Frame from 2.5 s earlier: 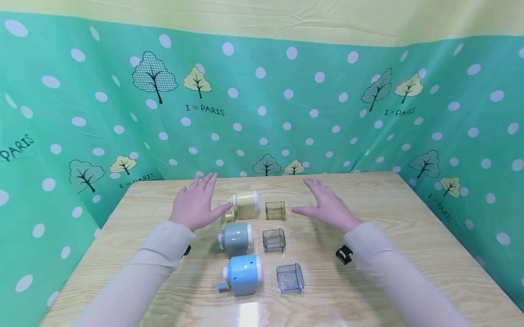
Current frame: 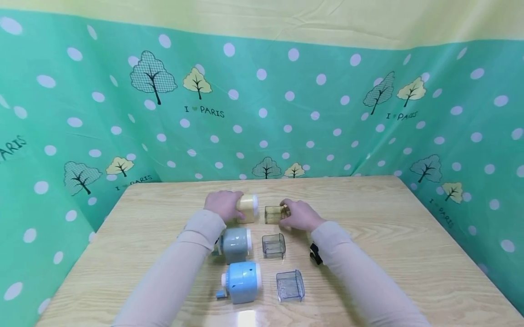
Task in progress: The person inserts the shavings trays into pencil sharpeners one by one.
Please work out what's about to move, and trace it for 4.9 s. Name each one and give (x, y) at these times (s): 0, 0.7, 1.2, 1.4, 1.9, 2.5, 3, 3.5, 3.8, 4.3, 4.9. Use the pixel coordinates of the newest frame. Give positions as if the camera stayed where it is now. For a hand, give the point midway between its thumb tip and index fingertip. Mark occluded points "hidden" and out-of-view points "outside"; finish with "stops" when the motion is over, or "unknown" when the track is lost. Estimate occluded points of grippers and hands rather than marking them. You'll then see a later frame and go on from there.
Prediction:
clear yellow shavings tray: (275, 214) (272, 215) (269, 213) (267, 213) stops
right hand: (277, 215) (273, 216) (271, 214) (269, 214) (266, 214) (262, 214) stops

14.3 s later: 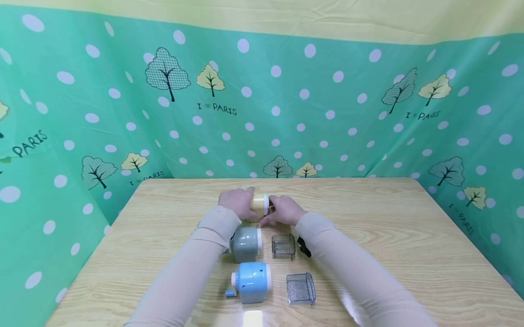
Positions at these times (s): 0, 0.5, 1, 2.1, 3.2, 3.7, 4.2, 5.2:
left hand: (252, 205) (250, 209) (255, 207) (259, 228) (256, 239) (256, 241) (253, 243) (254, 245)
right hand: (259, 217) (261, 217) (265, 222) (273, 245) (281, 250) stops

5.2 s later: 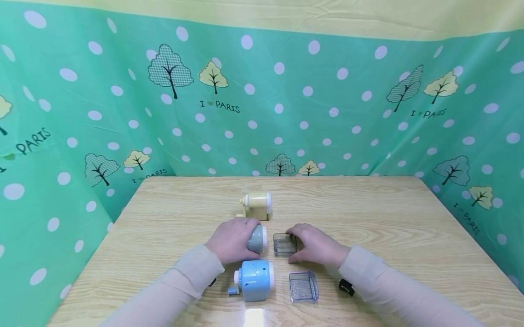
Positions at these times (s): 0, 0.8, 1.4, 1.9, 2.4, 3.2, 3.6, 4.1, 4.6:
clear grey shavings tray: (285, 244) (278, 243) (275, 243) (273, 243) stops
right hand: (284, 250) (276, 249) (272, 250) (270, 250) (268, 249) (266, 250) stops

